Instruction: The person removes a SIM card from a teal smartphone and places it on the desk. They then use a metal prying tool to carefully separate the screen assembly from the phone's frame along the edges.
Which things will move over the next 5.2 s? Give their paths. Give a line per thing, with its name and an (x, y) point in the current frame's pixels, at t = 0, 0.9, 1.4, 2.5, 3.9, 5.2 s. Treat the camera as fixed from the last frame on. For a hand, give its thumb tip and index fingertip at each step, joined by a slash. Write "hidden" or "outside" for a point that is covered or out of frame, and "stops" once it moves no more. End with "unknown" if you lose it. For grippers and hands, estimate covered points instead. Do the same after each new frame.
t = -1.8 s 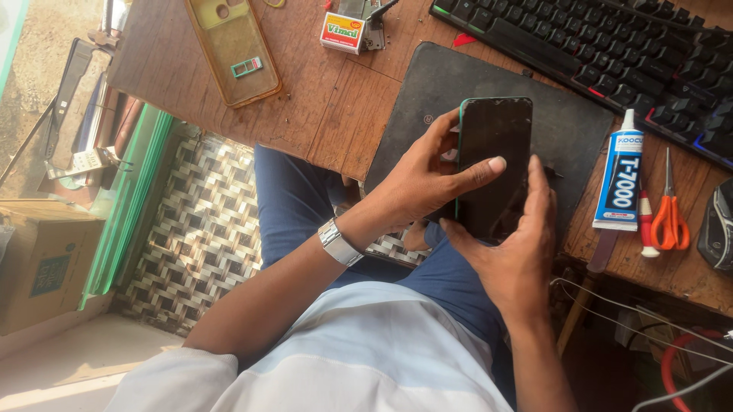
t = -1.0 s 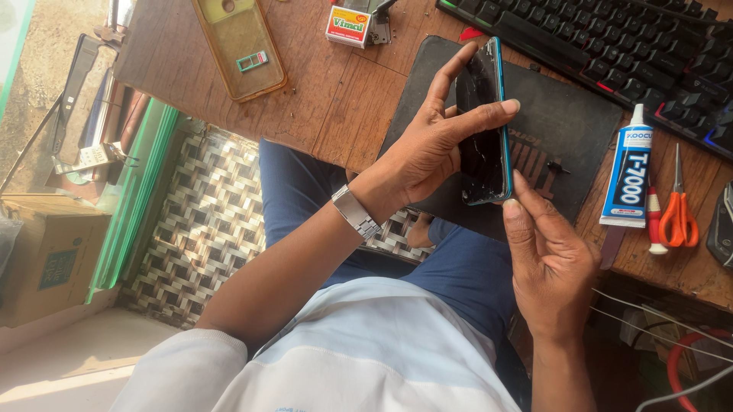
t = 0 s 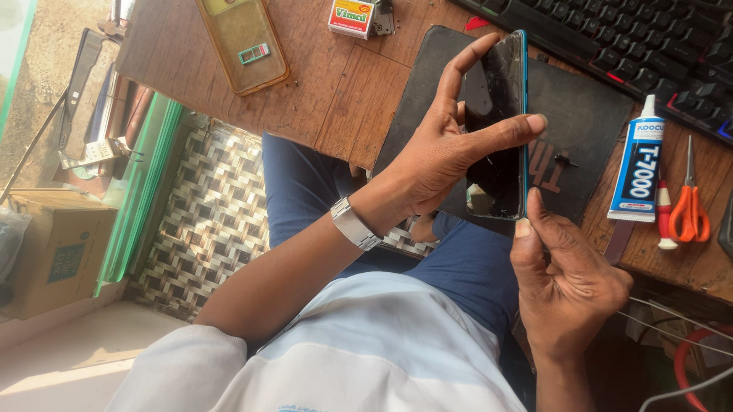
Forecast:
teal smartphone: (496, 126) (491, 139) (473, 130) (481, 133) (493, 146) (481, 135)
left hand: (529, 133)/(494, 35) (519, 165)/(495, 51) (418, 64)/(478, 34) (517, 86)/(482, 45) (531, 133)/(505, 64) (509, 114)/(482, 57)
right hand: (520, 225)/(532, 200) (490, 237)/(503, 218) (451, 219)/(468, 206) (491, 230)/(501, 208) (484, 208)/(495, 190) (515, 153)/(525, 128)

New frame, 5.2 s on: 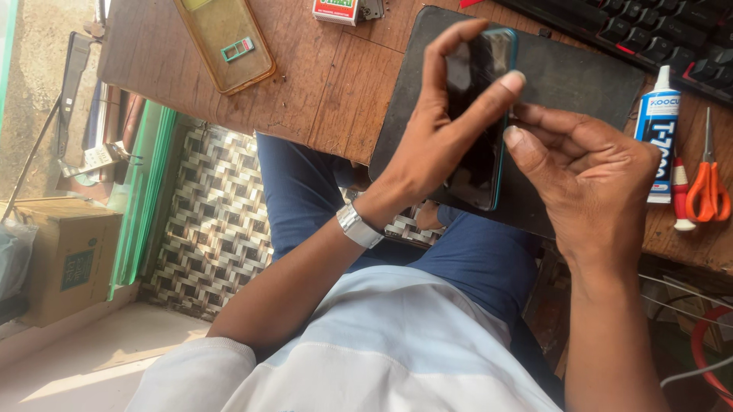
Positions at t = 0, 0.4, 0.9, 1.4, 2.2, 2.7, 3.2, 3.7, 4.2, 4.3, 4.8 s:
teal smartphone: (481, 120) (461, 87) (467, 96) (515, 132) (524, 141) (523, 145) (523, 146) (526, 144) (532, 132) (509, 111) (480, 87)
left hand: (510, 95)/(479, 35) (480, 79)/(424, 3) (495, 111)/(439, 8) (529, 155)/(511, 39) (521, 190)/(528, 62) (521, 203)/(527, 78) (514, 208)/(537, 86) (499, 211)/(565, 107) (539, 178)/(547, 47) (543, 142)/(510, 19) (509, 120)/(448, 5)
right hand: (518, 137)/(528, 109) (505, 191)/(515, 154) (500, 187)/(510, 157) (526, 165)/(543, 140) (549, 133)/(580, 94) (557, 140)/(588, 96) (585, 133)/(595, 120) (594, 157)/(599, 160) (611, 119)/(617, 100) (608, 130)/(610, 102) (521, 180)/(527, 147)

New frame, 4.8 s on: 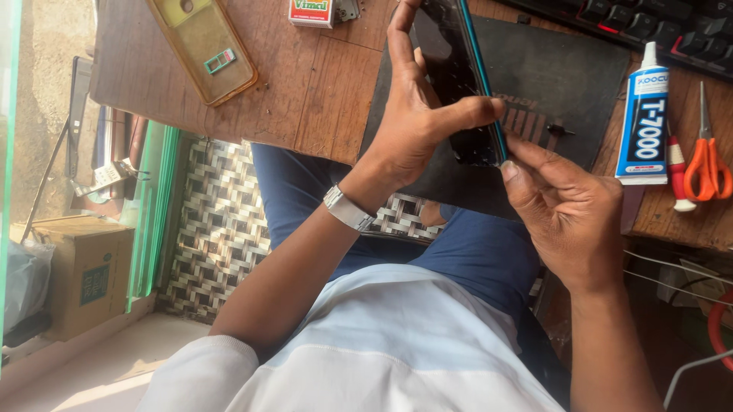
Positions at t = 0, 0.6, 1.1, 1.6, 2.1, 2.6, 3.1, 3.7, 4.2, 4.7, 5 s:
teal smartphone: (458, 78) (461, 79) (462, 83) (456, 86) (439, 88) (437, 80) (440, 79) (420, 95) (427, 119) (456, 126) (457, 127)
flat metal prying tool: (631, 208) (631, 208) (631, 208) (630, 205) (629, 202) (628, 199) (639, 209) (651, 192) (691, 167) (550, 136) (548, 139)
left hand: (489, 109)/outside (495, 117)/outside (495, 117)/(420, 1) (481, 142)/(404, 14) (471, 126)/(381, 24) (475, 114)/(373, 22) (475, 109)/(370, 21) (403, 87)/(361, 57) (403, 121)/(384, 88) (429, 131)/(412, 98) (429, 134)/(412, 101)
right hand: (506, 170)/(511, 135) (506, 173)/(511, 141) (505, 170)/(517, 140) (503, 167)/(507, 142) (619, 179)/(653, 159) (629, 203)/(646, 205) (627, 216)/(652, 215) (647, 213)/(668, 221) (668, 200)/(669, 181) (554, 146)/(554, 126) (553, 152)/(555, 132)

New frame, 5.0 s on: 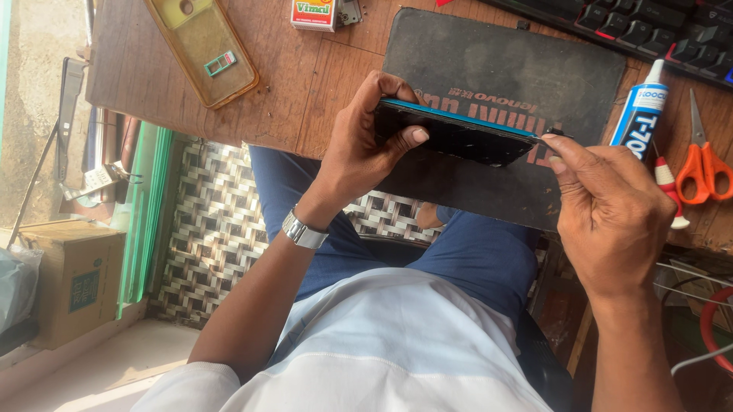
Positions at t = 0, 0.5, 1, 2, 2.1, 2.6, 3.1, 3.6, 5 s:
teal smartphone: (457, 132) (454, 132) (458, 134) (454, 138) (454, 138) (454, 137) (454, 139) (453, 140) (439, 133)
flat metal prying tool: (547, 144) (547, 143) (547, 143) (539, 148) (539, 148) (541, 147) (538, 153) (537, 147) (522, 150)
right hand: (551, 156)/(553, 137) (553, 158)/(558, 137) (552, 152)/(560, 135) (551, 166)/(550, 144) (550, 166)/(549, 140) (536, 160)/(544, 138) (537, 171)/(546, 148) (530, 166)/(543, 139) (525, 162)/(529, 143)

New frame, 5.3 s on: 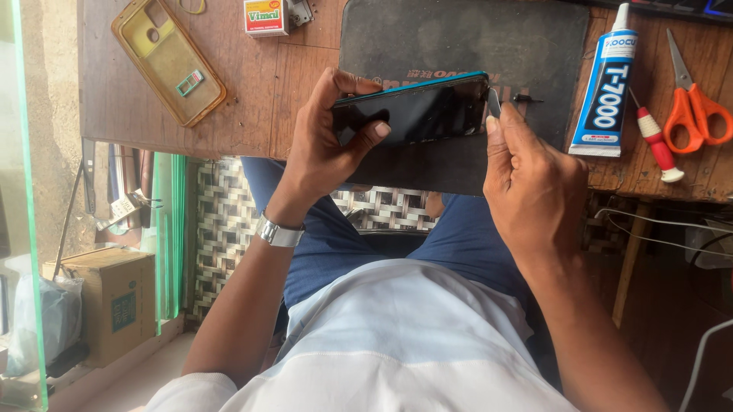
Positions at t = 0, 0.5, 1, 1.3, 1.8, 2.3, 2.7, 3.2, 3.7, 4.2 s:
teal smartphone: (412, 110) (419, 119) (423, 117) (424, 119) (435, 112) (428, 154) (427, 157) (430, 137) stops
flat metal prying tool: (494, 104) (493, 97) (497, 97) (500, 101) (498, 91) (462, 143) (464, 140) (475, 117) (473, 119) (479, 127)
left hand: (391, 128)/(376, 93) (428, 173)/(400, 82) (430, 162)/(401, 80) (434, 164)/(404, 81) (434, 161)/(419, 69) (449, 173)/(408, 128) (444, 172)/(401, 130) (437, 173)/(412, 99) (433, 179)/(421, 98) (427, 188)/(428, 98)
right hand: (489, 125)/(499, 102) (493, 107)/(498, 122) (498, 105)/(504, 120) (501, 114)/(503, 124) (501, 109)/(502, 86) (467, 153)/(469, 126) (482, 154)/(476, 127) (479, 132)/(482, 110) (483, 142)/(485, 116) (483, 139)/(484, 123)

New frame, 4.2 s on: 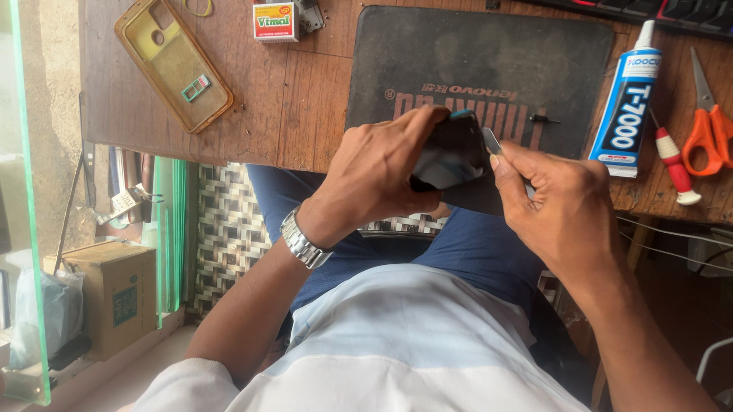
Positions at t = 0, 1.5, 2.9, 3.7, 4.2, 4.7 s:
teal smartphone: (446, 153) (448, 157) (447, 155) (448, 150) (422, 156) (409, 111)
flat metal prying tool: (493, 144) (496, 153) (491, 160) (527, 135) (527, 165) (493, 195)
left hand: (436, 201)/(440, 112) (438, 217)/(446, 113) (431, 205)/(441, 106) (437, 198)/(444, 102) (452, 160)/(427, 101) (434, 98)/(407, 76)
right hand: (496, 156)/(497, 140) (496, 172)/(494, 156) (489, 179)/(491, 161) (519, 150)/(515, 134) (514, 179)/(516, 169) (480, 212)/(473, 195)

